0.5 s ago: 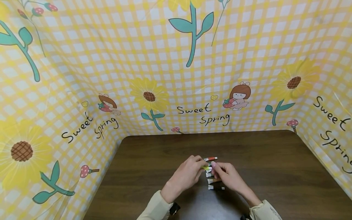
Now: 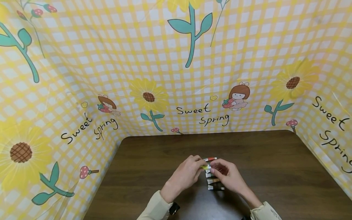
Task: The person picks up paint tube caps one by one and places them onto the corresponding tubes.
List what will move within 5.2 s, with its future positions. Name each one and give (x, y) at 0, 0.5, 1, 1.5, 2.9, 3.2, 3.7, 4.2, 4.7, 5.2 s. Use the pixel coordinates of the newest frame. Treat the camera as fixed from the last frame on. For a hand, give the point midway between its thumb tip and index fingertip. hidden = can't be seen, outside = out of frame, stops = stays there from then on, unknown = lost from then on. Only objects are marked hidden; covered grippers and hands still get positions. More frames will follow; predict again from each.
yellow paint tube: (205, 167) (205, 167) (205, 167) (205, 167) (206, 168) (207, 168) (208, 164) (210, 159) (211, 158) (212, 154)
small white tube cap: (210, 167) (210, 167) (210, 167) (210, 168) (211, 168) (211, 168) (213, 163) (215, 158) (216, 158) (215, 153)
right hand: (203, 167) (203, 168) (204, 167) (204, 167) (205, 167) (205, 167) (209, 164) (211, 164) (214, 163) (216, 162)

